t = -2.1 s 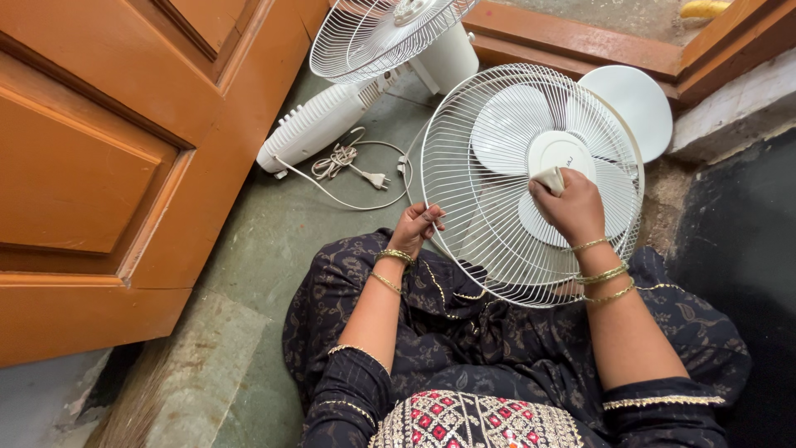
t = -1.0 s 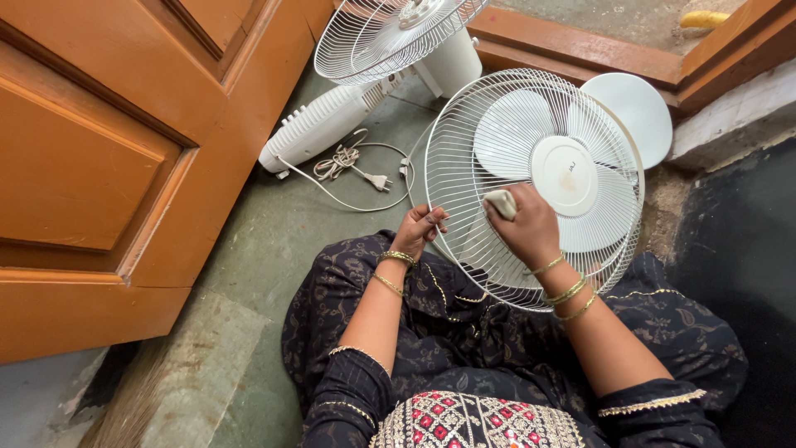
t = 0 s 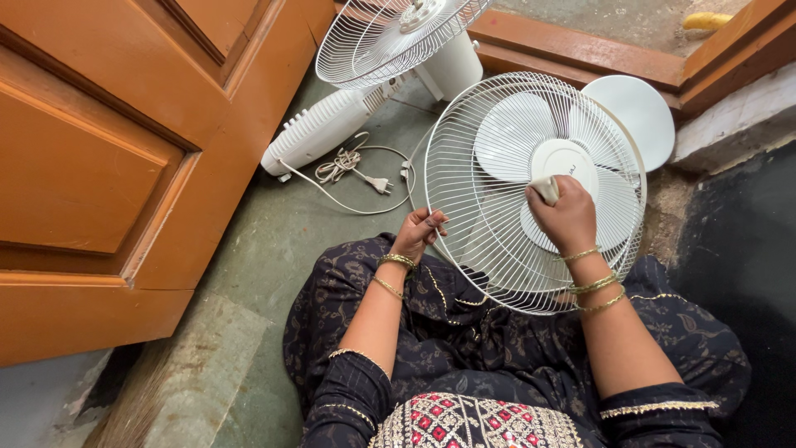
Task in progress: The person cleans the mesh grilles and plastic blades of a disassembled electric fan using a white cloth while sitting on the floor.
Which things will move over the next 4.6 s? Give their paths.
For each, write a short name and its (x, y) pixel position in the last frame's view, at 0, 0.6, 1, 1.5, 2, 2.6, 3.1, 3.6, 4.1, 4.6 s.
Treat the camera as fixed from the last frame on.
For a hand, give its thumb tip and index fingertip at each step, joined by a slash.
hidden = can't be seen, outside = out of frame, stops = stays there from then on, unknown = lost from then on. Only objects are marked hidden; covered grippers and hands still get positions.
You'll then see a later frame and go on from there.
white cleaning cloth: (545, 189) (498, 204) (485, 205) (534, 189) (550, 183) (486, 208) (518, 191) (550, 180) (553, 186) (635, 179)
left hand: (438, 215)/(445, 220) (438, 214)/(444, 219) (438, 214)/(444, 220) (439, 215)/(445, 221) (439, 214)/(446, 220) (439, 216)/(446, 221) (438, 215)/(445, 221) (438, 214)/(445, 220) (438, 213)/(445, 219) (441, 214)/(442, 192)
right hand: (526, 190)/(538, 193) (478, 207)/(490, 201) (466, 209)/(478, 203) (515, 195)/(532, 197) (532, 188)/(553, 194) (470, 208)/(484, 201) (501, 191)/(520, 192) (529, 185)/(552, 191) (536, 196)/(555, 198) (617, 173)/(630, 181)

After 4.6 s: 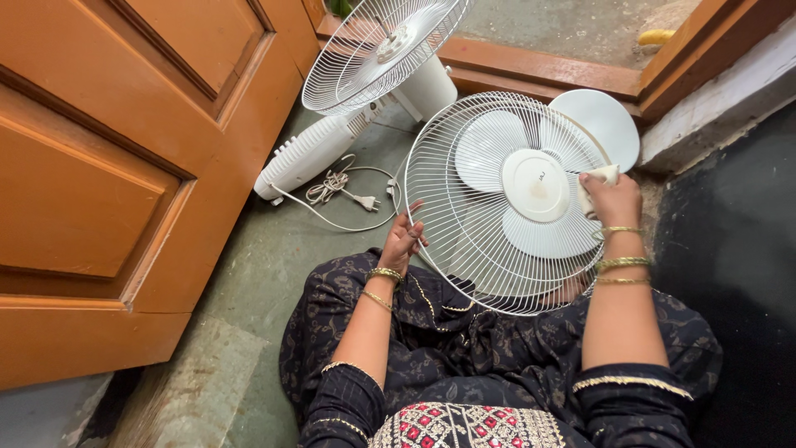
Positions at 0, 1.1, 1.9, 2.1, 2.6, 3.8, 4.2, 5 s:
white wire front fan grille with round cap: (512, 202) (514, 203) (503, 189) (499, 185) (451, 204) (441, 215) (437, 217) (434, 220)
white cleaning cloth: (599, 180) (620, 200) (617, 176) (616, 172) (550, 182) (537, 191) (541, 168) (483, 222)
left hand: (422, 225)/(422, 205) (421, 224)/(410, 196) (413, 243)/(398, 208) (410, 248)/(392, 211) (388, 299)/(365, 257) (329, 248)/(350, 258) (331, 227)/(364, 187) (338, 245)/(404, 214)
right hand: (583, 176)/(597, 183) (622, 189)/(619, 198) (620, 167)/(616, 174) (617, 161)/(616, 168) (555, 171)/(549, 174) (540, 179)/(537, 183) (531, 168)/(535, 161) (471, 227)/(473, 220)

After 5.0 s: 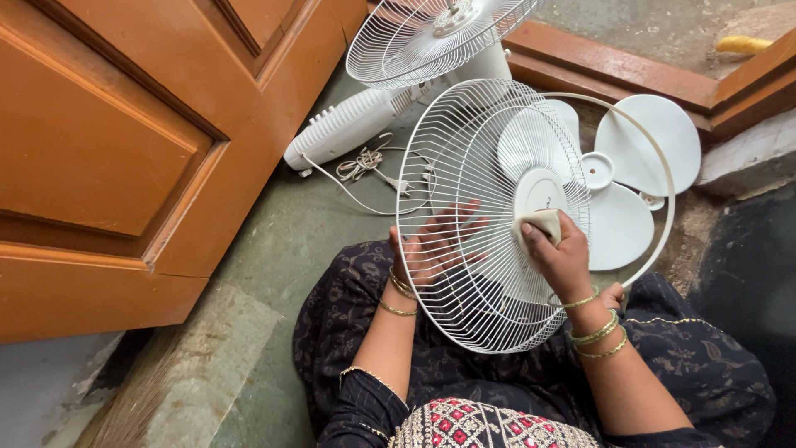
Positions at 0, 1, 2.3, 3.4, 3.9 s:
white cleaning cloth: (540, 225) (509, 243) (422, 264) (482, 231) (497, 228)
left hand: (389, 225)/(462, 204) (386, 227)/(463, 205) (400, 226)/(477, 226) stops
right hand: (527, 228)/(528, 222) (486, 244)/(495, 238) (412, 269)/(420, 255) (459, 240)/(477, 236) (480, 239)/(489, 232)

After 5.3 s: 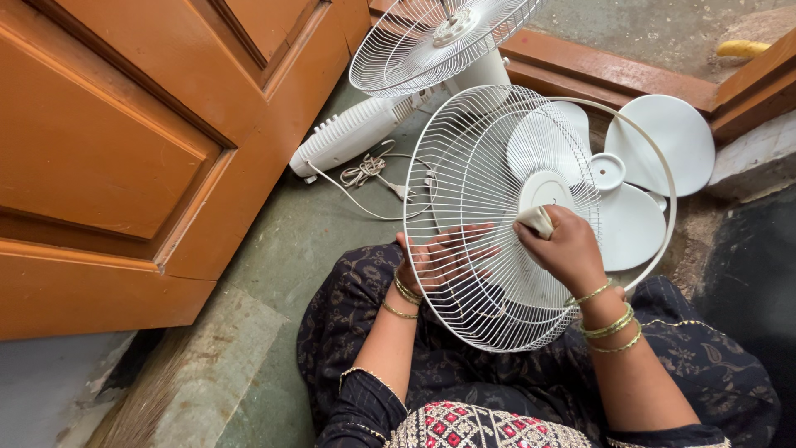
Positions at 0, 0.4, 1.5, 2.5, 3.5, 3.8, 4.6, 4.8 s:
white cleaning cloth: (535, 221) (511, 234) (410, 252) (481, 229) (525, 223) (535, 220) (543, 220) (543, 219)
left hand: (396, 231)/(480, 224) (397, 231)/(473, 229) (425, 240)/(458, 228) (401, 238)/(471, 228) (395, 235)/(466, 222) stops
right hand: (515, 228)/(531, 229) (490, 236)/(501, 232) (403, 270)/(415, 247) (462, 237)/(476, 233) (503, 230)/(512, 227) (513, 228)/(523, 224) (527, 221)/(529, 216) (523, 221)/(527, 216)

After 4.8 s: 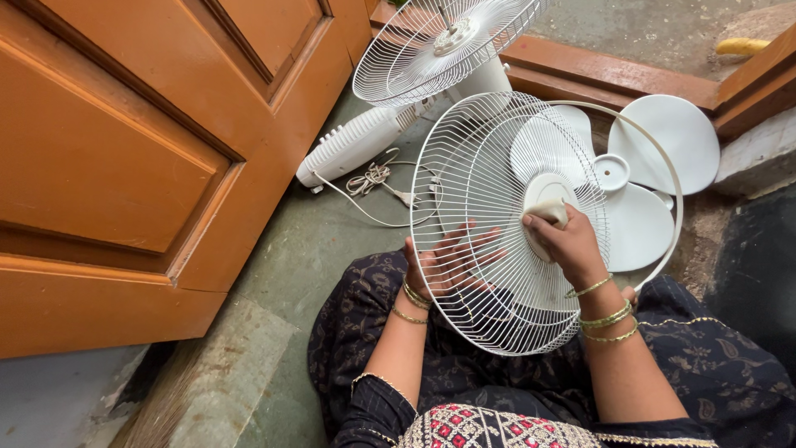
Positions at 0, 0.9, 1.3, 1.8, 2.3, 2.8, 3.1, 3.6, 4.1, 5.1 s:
white wire front fan grille with round cap: (510, 223) (510, 222) (510, 222) (509, 223) (510, 224) (506, 223) (507, 226) (507, 229) (499, 238) (480, 258)
white cleaning cloth: (547, 217) (543, 218) (512, 230) (527, 226) (515, 227) (489, 227) (515, 227) (548, 233) (601, 253) (599, 248)
right hand: (528, 220)/(531, 215) (521, 221)/(535, 216) (492, 229)/(505, 218) (511, 230)/(516, 214) (502, 230)/(501, 213) (482, 230)/(476, 214) (505, 230)/(506, 216) (544, 233)/(545, 224) (602, 236)/(601, 246) (593, 233)/(589, 234)

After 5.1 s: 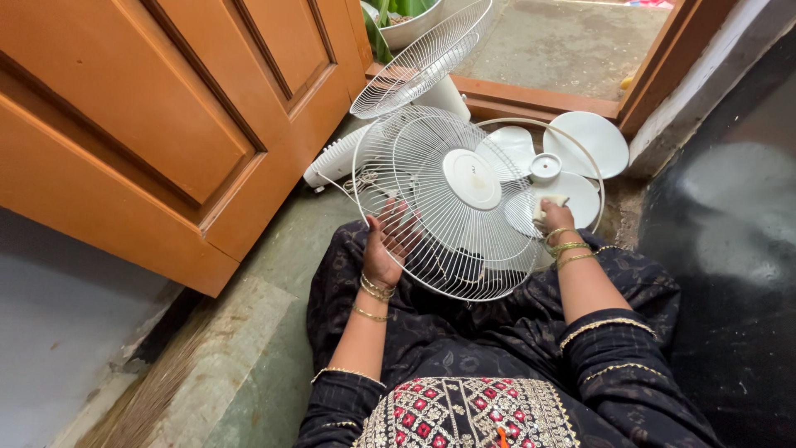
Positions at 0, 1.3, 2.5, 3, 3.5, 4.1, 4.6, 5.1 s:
white wire front fan grille with round cap: (450, 202) (433, 158) (428, 155) (421, 163) (418, 160) (434, 176) (440, 188) (433, 205)
white cleaning cloth: (549, 208) (458, 212) (487, 198) (485, 202) (489, 203) (480, 241) (509, 214) (491, 143)
left hand: (370, 216)/(393, 199) (426, 197)/(420, 169) (450, 311)/(447, 303) (501, 312)/(507, 291) (461, 229)/(457, 211) (315, 172)/(349, 149) (351, 178)/(351, 165) (355, 207)/(333, 203)
right hand: (542, 194)/(541, 199) (446, 234)/(455, 190) (470, 214)/(478, 178) (469, 218)/(476, 182) (471, 222)/(478, 182) (463, 237)/(470, 215) (492, 216)/(490, 208) (476, 150)/(479, 142)

